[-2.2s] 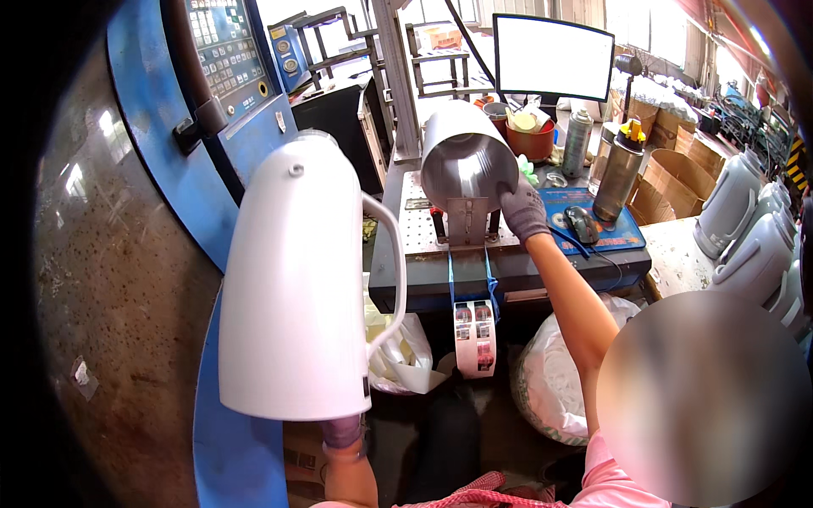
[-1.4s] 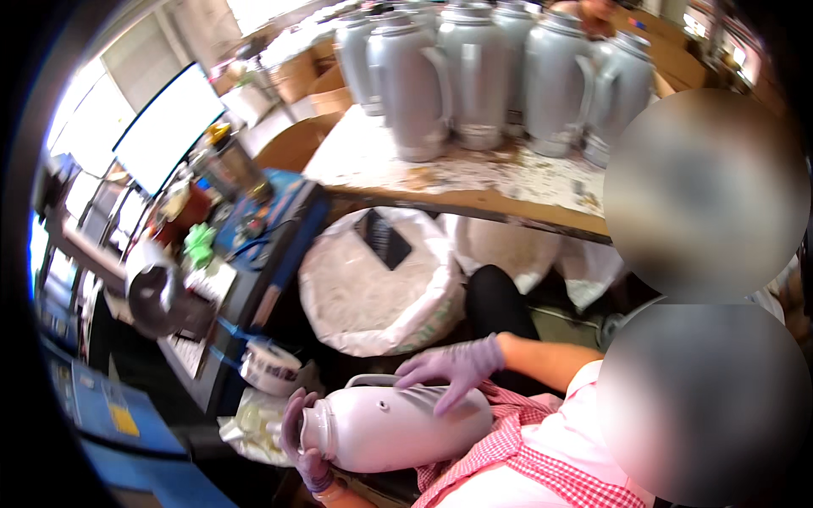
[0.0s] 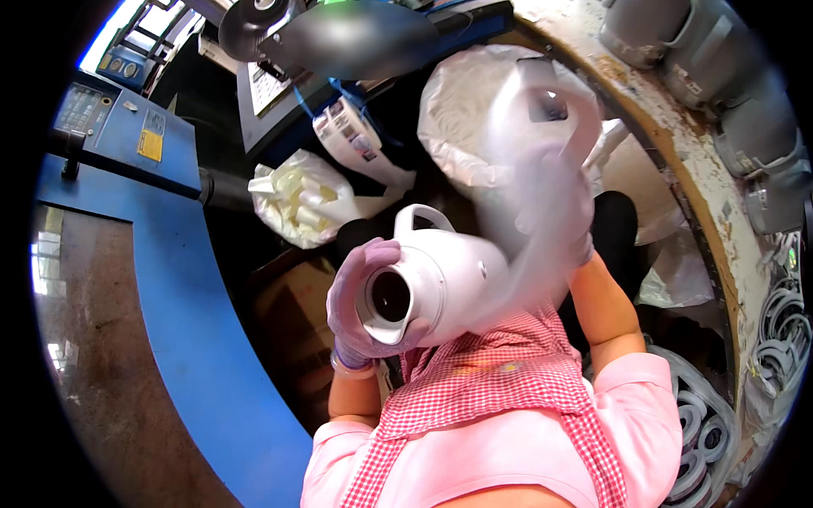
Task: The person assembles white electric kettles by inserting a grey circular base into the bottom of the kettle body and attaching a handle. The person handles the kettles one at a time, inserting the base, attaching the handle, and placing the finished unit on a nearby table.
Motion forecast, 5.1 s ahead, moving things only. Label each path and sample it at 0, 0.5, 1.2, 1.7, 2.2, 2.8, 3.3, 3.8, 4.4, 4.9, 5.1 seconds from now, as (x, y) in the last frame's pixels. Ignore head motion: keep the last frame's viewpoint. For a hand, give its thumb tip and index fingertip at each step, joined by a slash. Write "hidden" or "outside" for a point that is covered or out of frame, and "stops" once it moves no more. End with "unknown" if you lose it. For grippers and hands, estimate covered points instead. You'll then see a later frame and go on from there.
white kettle body: (432, 282) (456, 287) (513, 315) (521, 238) (478, 236) (516, 274) (546, 224) (529, 177) (527, 298) (762, 154) (734, 102)
grey U-shaped carry handle: (540, 76) (414, 164) (500, 175) (307, 278) (291, 261) (346, 244) (318, 263) (299, 251) (221, 218) (754, 105) hidden
grey round base with chrome band: hidden hidden hidden hidden (667, 388) (653, 284) (681, 238) (656, 171) (687, 174) (703, 175) hidden
left hand: (440, 327)/(379, 255) (474, 345)/(422, 268) (465, 274)/(480, 253) (388, 245)/(377, 209) (349, 235)/(327, 205) (381, 228)/(409, 220) (393, 232)/(385, 195) (385, 248)/(359, 178) (219, 252)/(225, 179) (461, 272)/(448, 210) (299, 290)/(286, 278)
right hand: (542, 176)/(519, 175) (485, 204)/(480, 230) (586, 203)/(561, 225) (652, 324)/(656, 313) (660, 402)/(673, 398) (611, 350)/(665, 288) (662, 269)/(655, 245) (646, 202)/(638, 178) (563, 327)/(549, 300) (750, 199)/(757, 190) (717, 132)/(730, 127)

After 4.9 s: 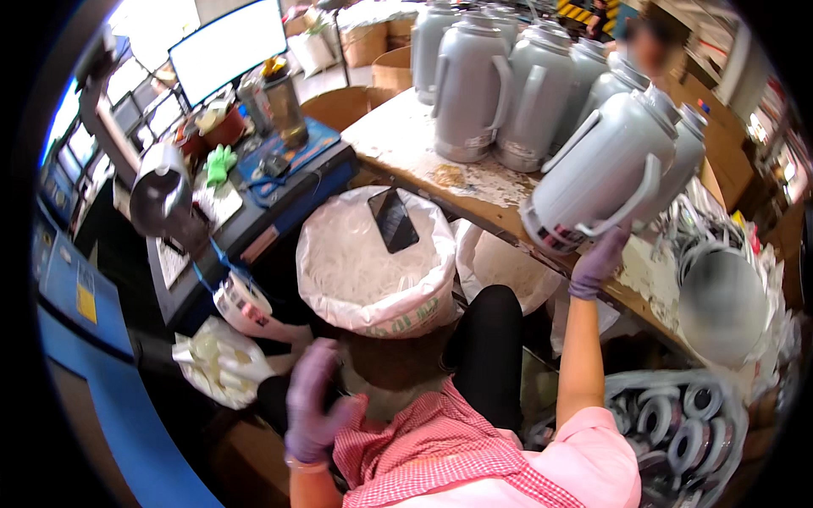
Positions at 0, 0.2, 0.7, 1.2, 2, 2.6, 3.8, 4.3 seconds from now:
white kettle body: (603, 171) (568, 141) stops
white kettle body: hidden hidden outside (275, 472) (366, 396) (357, 389) (247, 413) (200, 348)
white silicone seal ring: hidden hidden hidden hidden hidden hidden (384, 247) (376, 267)
left hand: (352, 410)/(325, 365) (238, 450)/(225, 440) outside (296, 502)/(289, 479) (363, 395)/(347, 329) (355, 413)/(343, 338) (180, 461)/(163, 432) (189, 421)/(165, 398)
right hand: (601, 223)/(608, 208) (555, 182)/(567, 169) (529, 183)/(532, 170) (346, 408)/(328, 394) (363, 403)/(344, 362) (463, 164)/(484, 130) (380, 262)/(391, 261) (390, 299)/(375, 278)

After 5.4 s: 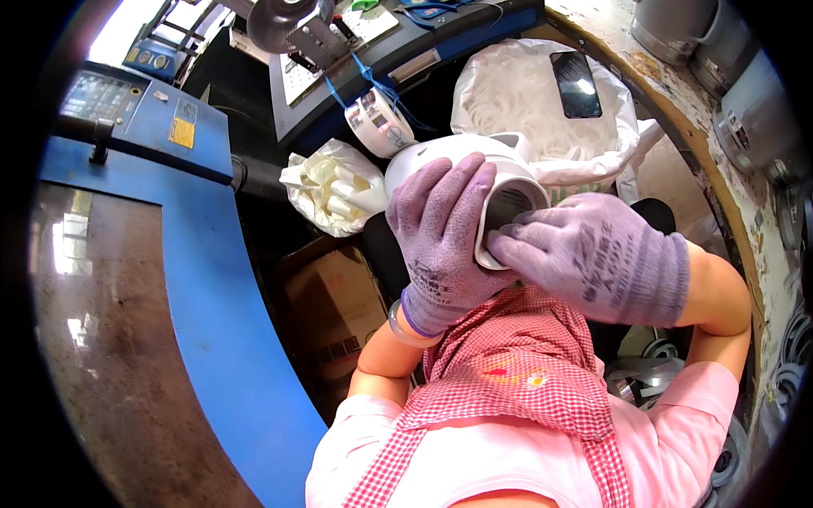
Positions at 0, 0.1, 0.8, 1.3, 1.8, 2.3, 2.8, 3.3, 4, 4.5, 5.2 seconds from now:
white kettle body: (470, 184) (458, 191) (487, 149) (580, 111) (557, 126) (548, 116) (552, 107) (552, 110) (516, 125) (471, 145) (515, 211)
white silicone seal ring: (511, 222) (516, 219) (566, 188) (612, 157) (650, 183) (574, 151) hidden hidden (547, 168) (419, 203) hidden
left hand: (518, 236)/(478, 171) (484, 242)/(424, 182) (553, 228)/(514, 142) (609, 194)/(583, 81) (584, 179)/(560, 95) (607, 196)/(573, 103) (608, 182)/(588, 102) (609, 204)/(590, 120) (581, 200)/(552, 115) (495, 232)/(346, 150) (506, 303)/(452, 256)
right hand: (530, 277)/(506, 248) (540, 317)/(495, 265) (560, 250)/(548, 228) (653, 215)/(655, 202) (652, 232)/(660, 203) (583, 177)/(569, 158) (592, 179)/(580, 157) (595, 195)/(579, 169) (572, 194)/(552, 178) (673, 100)/(655, 71) (389, 124)/(376, 113)

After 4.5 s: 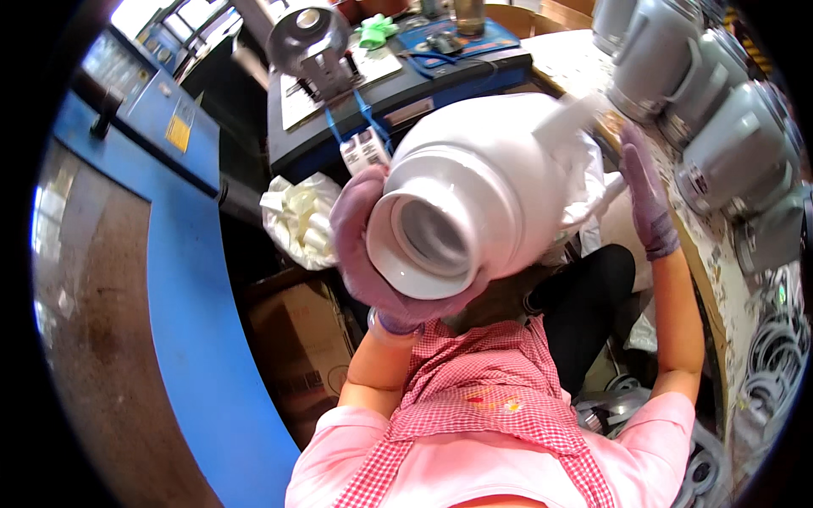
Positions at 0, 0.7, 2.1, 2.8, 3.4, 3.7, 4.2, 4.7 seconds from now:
white kettle body: (307, 38) (307, 38) (307, 38) (307, 38) (307, 38) (307, 38) (202, 91) (182, 215)
white kettle body: (476, 190) (487, 255) (464, 260) (470, 259) (420, 229) (494, 37) (328, 1) (307, 35)
small printed sticker: hidden (355, 147) (493, 177) (498, 198) hidden hidden hidden (261, 290)
left hand: (487, 264)/(375, 182) (475, 340)/(424, 295) (464, 339)/(414, 300) (464, 339)/(416, 299) (307, 299)/(316, 262) (273, 85)/(263, 80) (233, 127)/(241, 124) (258, 279)/(258, 275)
right hand: (634, 154)/(621, 130) (377, 166)/(365, 153) (518, 175)/(521, 183) (536, 170)/(537, 153) (545, 187)/(519, 162) (557, 95)/(548, 80) (367, 1)/(371, 5) (350, 31)/(352, 18)

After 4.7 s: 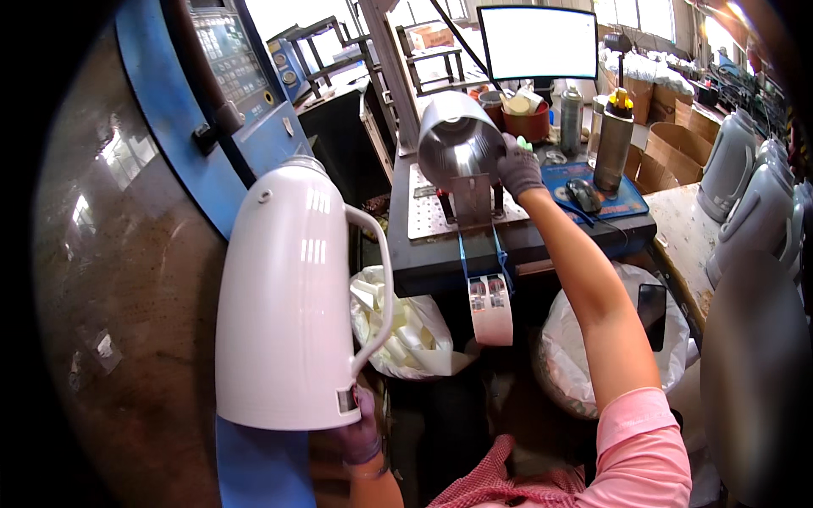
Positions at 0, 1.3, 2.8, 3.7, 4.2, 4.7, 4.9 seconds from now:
white kettle body: (287, 298) (584, 494) (632, 481) (649, 497) (636, 492) (598, 490) (580, 494)
grey U-shaped carry handle: hidden hidden hidden hidden (741, 357) (550, 439) (647, 333)
left hand: (349, 392)/(346, 383) (520, 456)/(536, 398) (546, 465)/(570, 414) (560, 495)/(594, 453) (599, 496)/(632, 450) outside/(530, 460) outside/(514, 471)

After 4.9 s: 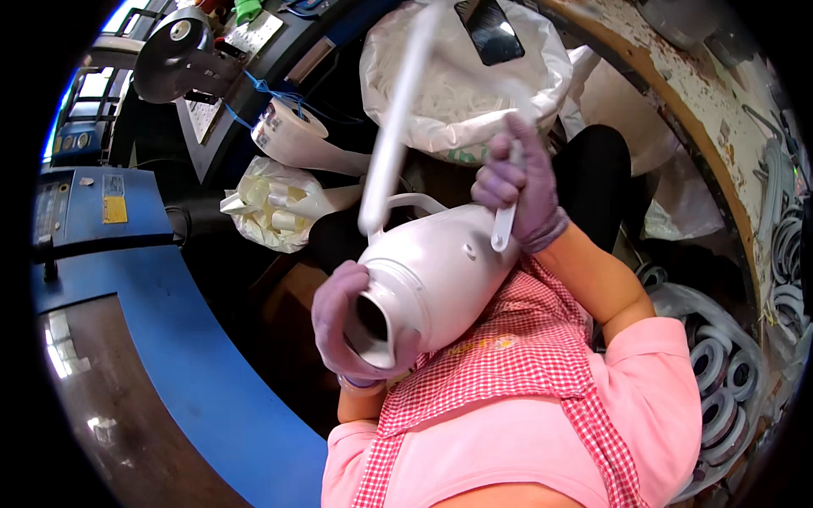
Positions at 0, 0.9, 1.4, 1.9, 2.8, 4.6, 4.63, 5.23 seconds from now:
white kettle body: (432, 279) (502, 294) (524, 197) (444, 183) (327, 181) (466, 257) (468, 257) (726, 22)
grey U-shaped carry handle: (438, 32) (467, 136) (591, 54) (218, 254) (234, 295) (176, 284) (180, 275) hidden
grey round base with chrome band: hidden hidden hidden (707, 352) (575, 228) (621, 221) (617, 226) (674, 82)
left hand: (424, 329)/(342, 283) (462, 279)/(480, 230) (518, 283)/(453, 151) (354, 241)/(278, 189) (264, 269)/(264, 245) (255, 353)/(207, 263) (244, 367)/(173, 271) (493, 252)/(467, 164)
right hand: (515, 116)/(508, 149) (583, 161)/(531, 180) (585, 178)/(583, 128) (712, 332)/(735, 329) (598, 238)/(584, 221) (534, 294)/(526, 253) (530, 290)/(527, 253) (732, 87)/(719, 84)

